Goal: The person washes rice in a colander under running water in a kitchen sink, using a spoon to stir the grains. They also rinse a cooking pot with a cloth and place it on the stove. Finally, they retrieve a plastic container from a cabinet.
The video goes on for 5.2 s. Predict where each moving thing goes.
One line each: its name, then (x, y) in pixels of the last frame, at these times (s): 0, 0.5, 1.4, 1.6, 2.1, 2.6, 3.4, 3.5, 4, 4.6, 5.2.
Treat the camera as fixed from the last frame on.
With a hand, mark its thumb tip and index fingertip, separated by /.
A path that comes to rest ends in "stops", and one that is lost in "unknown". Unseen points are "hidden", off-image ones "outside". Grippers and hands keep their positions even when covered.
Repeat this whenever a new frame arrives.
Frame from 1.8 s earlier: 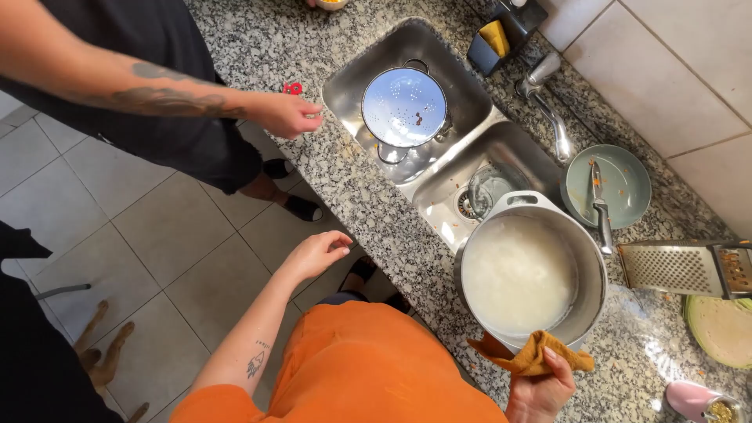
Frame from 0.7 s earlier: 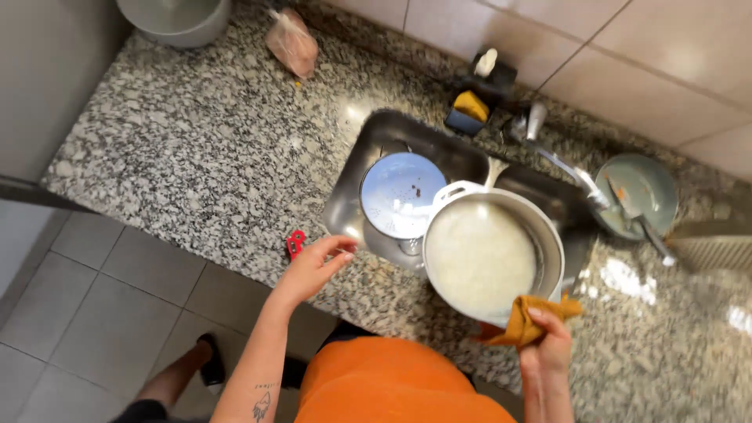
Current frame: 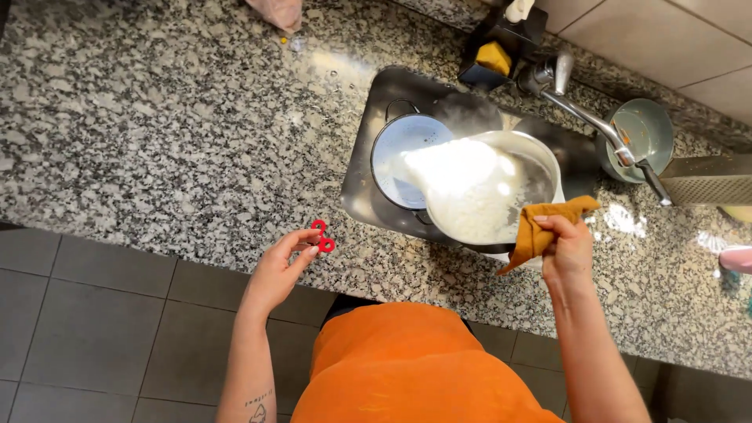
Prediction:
metal cooking pot: (491, 190) (492, 171) (476, 144) (493, 148) (548, 219) (599, 221) (558, 173) (561, 172) (555, 197) (496, 202) (443, 169)
orange cloth: (541, 228) (546, 183) (491, 189) (514, 185) (565, 271) (622, 275) (578, 225) (577, 224) (572, 256) (530, 260) (507, 197)
chrome faucet: (576, 109) (576, 109) (576, 109) (576, 109) (576, 109) (526, 103) (488, 125) (497, 132) (524, 108) stops
left hand: (316, 251)/(320, 234) (307, 259)/(311, 242) (308, 274)/(312, 256) (320, 271)/(326, 251) (553, 163)/(551, 154) (557, 161)/(518, 147) (559, 92)/(576, 56) (567, 109)/(580, 85) (481, 155)/(489, 146) (417, 195)/(424, 186) (374, 229)/(372, 213)
right hand: (539, 220)/(556, 208) (530, 182)/(546, 173) (466, 213)/(476, 230) (480, 200)/(499, 218) (579, 257)/(587, 254) (628, 264)/(635, 260) (584, 213)/(589, 211) (586, 213)/(592, 209) (586, 240)/(596, 239) (542, 250)/(546, 237) (505, 204)/(504, 186)

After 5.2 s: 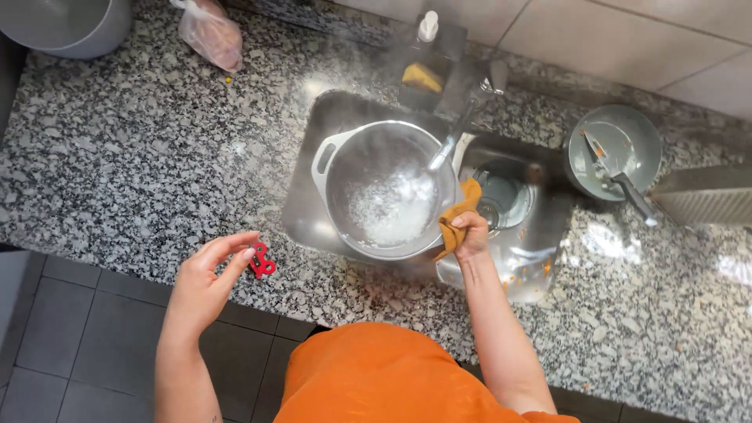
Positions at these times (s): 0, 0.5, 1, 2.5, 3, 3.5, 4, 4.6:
metal cooking pot: (389, 190) (416, 178) (434, 184) (363, 194) (403, 215) (425, 197) (377, 189) (435, 195)
orange cloth: (458, 217) (473, 222) (477, 243) (384, 198) (425, 268) (445, 264) (439, 231) (470, 256)
left hand: (250, 253)/(256, 237) (280, 245)/(288, 230) (284, 263)/(293, 248) (189, 204)/(214, 199) (188, 216)/(217, 212) (231, 244)/(255, 233) (265, 237)/(281, 223) (269, 233)/(286, 219)
right hand: (456, 225)/(455, 206) (473, 224)/(475, 207) (483, 241)/(485, 224) (368, 204)/(375, 209) (429, 248)/(457, 260) (452, 261)/(471, 251) (438, 237)/(442, 217) (471, 254)/(487, 241)

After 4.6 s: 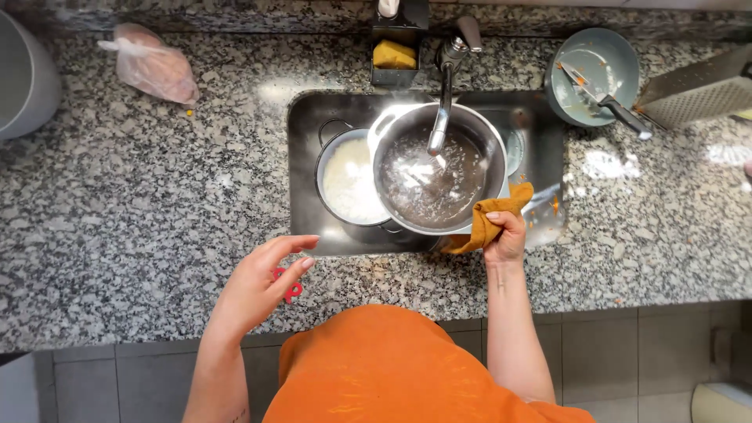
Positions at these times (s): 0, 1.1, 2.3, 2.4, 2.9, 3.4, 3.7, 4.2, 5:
metal cooking pot: (439, 168) (398, 205) (443, 173) (445, 171) (453, 163) (458, 166) stops
orange cloth: (491, 217) (437, 223) (490, 227) (497, 218) (516, 185) (524, 188) (520, 191) (524, 190) (515, 202)
yellow sponge: (395, 54) (395, 54) (395, 54) (395, 54) (395, 54) (395, 54) (409, 50) (439, 141) (436, 136)
chrome faucet: (444, 101) (444, 101) (444, 101) (445, 97) (478, 103) stops
left hand: (310, 261)/(319, 241) (171, 266)/(194, 247) (413, 176)/(411, 144) (444, 148)/(435, 131) (447, 155)/(444, 150) (397, 65)/(394, 56) (403, 60)/(402, 44) (448, 156)/(451, 149) (438, 147)/(439, 141)
right hand: (492, 215)/(503, 198) (425, 216)/(448, 206) (488, 226)/(495, 208) (494, 221)/(503, 206) (512, 190)/(519, 170) (519, 192)/(527, 174) (518, 193)/(519, 168) (519, 194)/(529, 177) (512, 200)/(517, 188)

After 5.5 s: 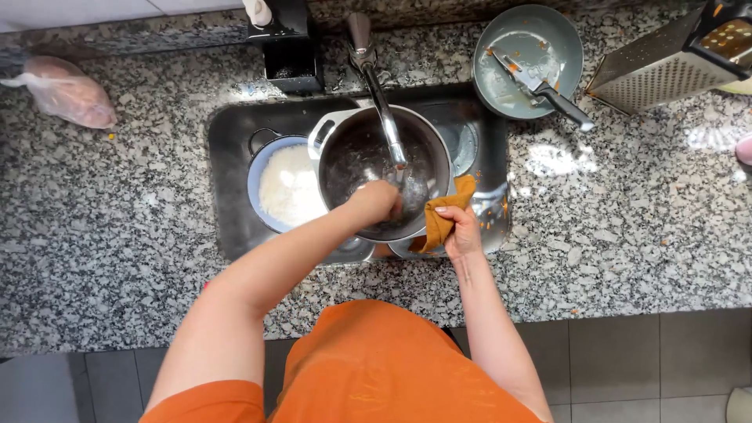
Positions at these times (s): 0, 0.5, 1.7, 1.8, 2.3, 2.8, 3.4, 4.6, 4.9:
left hand: (389, 212)/(395, 218) (369, 198)/(371, 205) (390, 212)/(395, 213) (385, 199)/(391, 203) (377, 156)/(379, 154) (368, 199)/(366, 203) (391, 192)/(393, 195) (365, 158)/(375, 149) (375, 197)/(383, 199)

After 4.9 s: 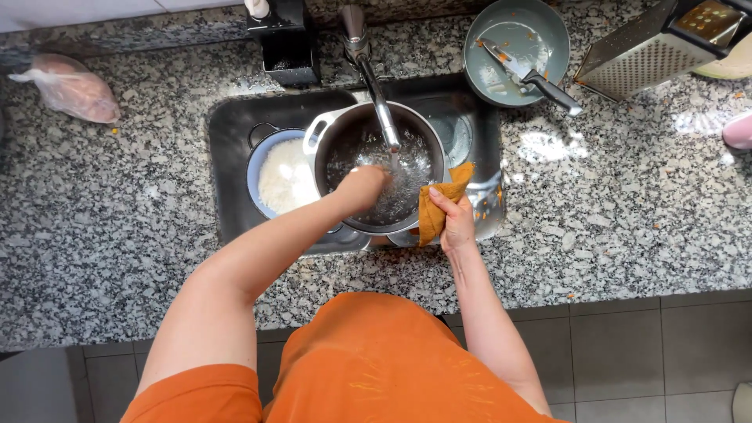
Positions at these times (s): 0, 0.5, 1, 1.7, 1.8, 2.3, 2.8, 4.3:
metal cooking pot: (380, 168) (375, 169) (382, 169) (375, 181) (374, 182) (373, 179) (374, 180) (454, 171)
orange cloth: (439, 203) (438, 202) (442, 203) (440, 205) (439, 207) (435, 207) (434, 211) (498, 197)
yellow sponge: hidden (421, 166) (419, 177) (415, 191) (415, 193) (400, 225) (331, 146) (372, 199)
left hand: (374, 188)/(381, 189) (417, 186)/(419, 168) (357, 154)/(361, 154) (398, 221)/(404, 218) (419, 200)/(423, 192) (405, 222)/(409, 214) (344, 164)/(342, 158) (365, 194)/(366, 183)
right hand: (432, 189)/(440, 182) (430, 187)/(438, 180) (435, 189)/(443, 180) (433, 192)/(443, 184) (434, 192)/(442, 184) (431, 191)/(439, 183) (431, 194)/(438, 185) (477, 196)/(500, 185)

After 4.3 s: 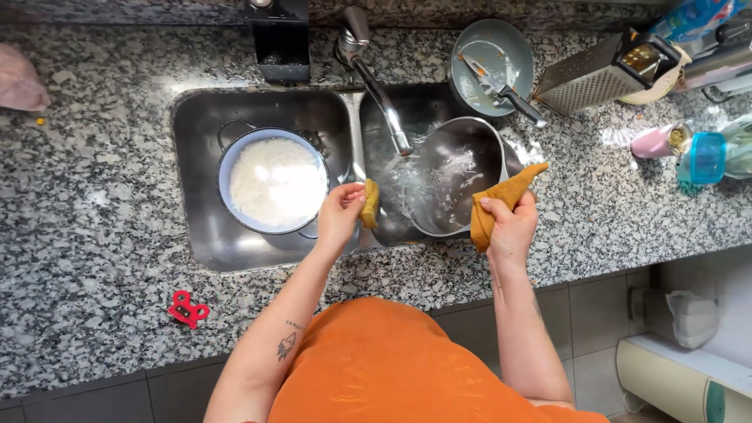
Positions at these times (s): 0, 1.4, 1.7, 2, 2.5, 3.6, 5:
metal cooking pot: (458, 176) (437, 187) (387, 195) (381, 185) (376, 175) (343, 183) (371, 187)
orange cloth: (501, 200) (490, 236) (450, 224) (444, 211) (433, 214) (403, 223) (422, 227)
yellow sponge: (369, 203) (342, 210) (302, 195) (329, 199) (342, 222) (358, 146) (333, 145)
left hand: (363, 198)/(361, 186) (331, 207)/(325, 193) (287, 192)/(279, 177) (313, 197)/(304, 180) (329, 221)/(321, 204) (354, 142)/(341, 147) (351, 167)/(348, 156)
right hand: (481, 199)/(501, 189) (492, 232)/(495, 214) (446, 230)/(448, 211) (441, 219)/(444, 200) (434, 215)/(433, 198) (407, 218)/(396, 203) (425, 233)/(418, 215)

